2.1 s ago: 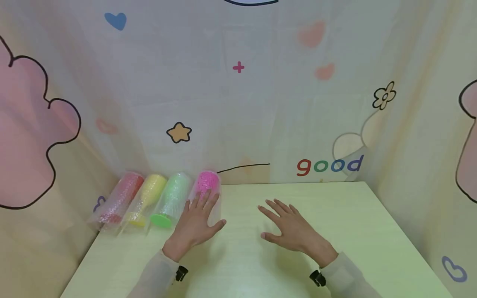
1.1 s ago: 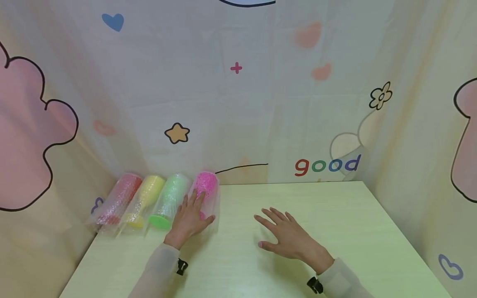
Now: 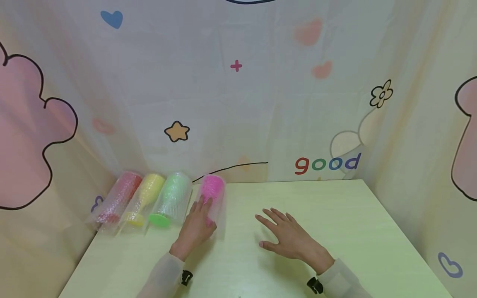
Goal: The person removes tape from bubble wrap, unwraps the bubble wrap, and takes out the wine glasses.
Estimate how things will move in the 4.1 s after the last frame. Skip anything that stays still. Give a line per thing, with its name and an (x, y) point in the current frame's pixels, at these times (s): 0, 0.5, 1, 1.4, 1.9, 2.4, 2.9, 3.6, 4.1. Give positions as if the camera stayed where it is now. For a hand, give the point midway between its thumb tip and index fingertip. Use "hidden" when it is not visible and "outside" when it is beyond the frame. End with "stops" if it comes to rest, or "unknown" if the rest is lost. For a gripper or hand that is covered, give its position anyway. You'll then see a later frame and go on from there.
pink plastic wine glass: (211, 198) (220, 205) (228, 210) (234, 213) (241, 217) (245, 218) (244, 218) (244, 220) (249, 224)
clear bubble wrap sheet: (211, 205) (221, 213) (229, 219) (234, 222) (241, 226) (245, 228) (245, 230) (246, 232) (250, 236)
left hand: (217, 206) (225, 213) (233, 218) (238, 221) (245, 223) (250, 226) (249, 225) (241, 215) (245, 217)

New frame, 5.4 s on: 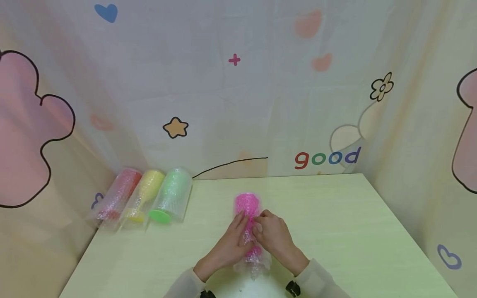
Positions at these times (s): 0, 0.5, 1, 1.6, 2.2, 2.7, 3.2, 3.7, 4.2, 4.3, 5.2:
left hand: (253, 223) (257, 226) (256, 227) (255, 226) (254, 227) (254, 219) (258, 215) (260, 215) unknown
right hand: (255, 219) (256, 220) (258, 220) (271, 216) (280, 217) (276, 215) (265, 201) (258, 197) (262, 198) (264, 197) (274, 199)

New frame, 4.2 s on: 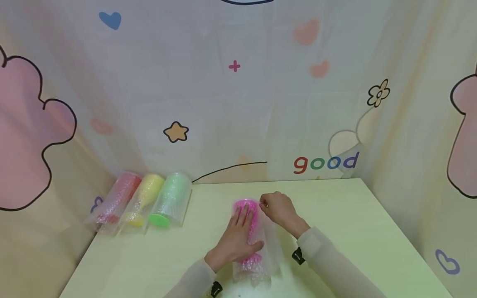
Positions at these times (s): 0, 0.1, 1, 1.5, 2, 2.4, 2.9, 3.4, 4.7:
right hand: (261, 202) (263, 201) (274, 203) (263, 198) (261, 198) (265, 197) (271, 198) (274, 198) (270, 195)

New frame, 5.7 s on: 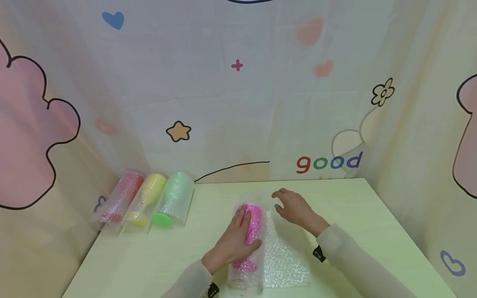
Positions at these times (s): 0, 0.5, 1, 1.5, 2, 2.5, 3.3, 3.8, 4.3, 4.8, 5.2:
clear bubble wrap sheet: (268, 244) (269, 243) (271, 244) (273, 244) (271, 244) (278, 245) (285, 246) (286, 246) (288, 246) (287, 247) (283, 248)
left hand: (256, 219) (255, 218) (254, 217) (277, 226) (265, 225) unknown
right hand: (274, 198) (273, 232) (278, 234) (278, 235) (280, 235) (287, 237) (297, 237) (302, 237) (296, 235) stops

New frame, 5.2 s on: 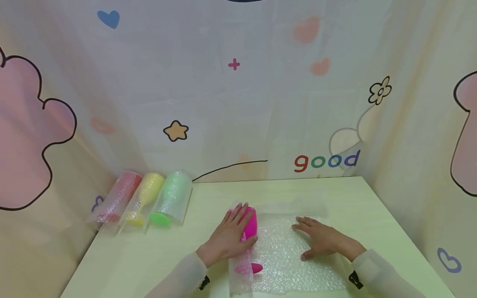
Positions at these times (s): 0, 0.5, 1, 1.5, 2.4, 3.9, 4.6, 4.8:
pink plastic wine glass: (247, 238) (244, 238) (240, 238) (236, 238) (232, 239) (243, 249) stops
left hand: (256, 217) (244, 219) (235, 222) (228, 227) (224, 236) (224, 233) (225, 242) (226, 245)

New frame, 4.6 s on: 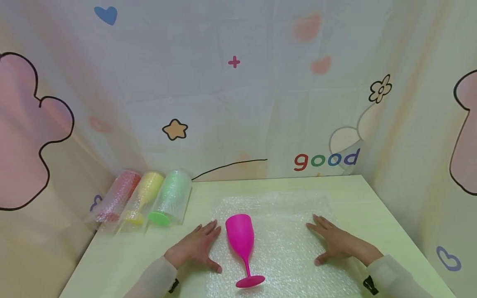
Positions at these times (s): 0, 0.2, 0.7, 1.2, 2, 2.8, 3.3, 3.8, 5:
pink plastic wine glass: (243, 247) (243, 247) (243, 247) (243, 247) (243, 247) (246, 252) (245, 252) (246, 246) (244, 199)

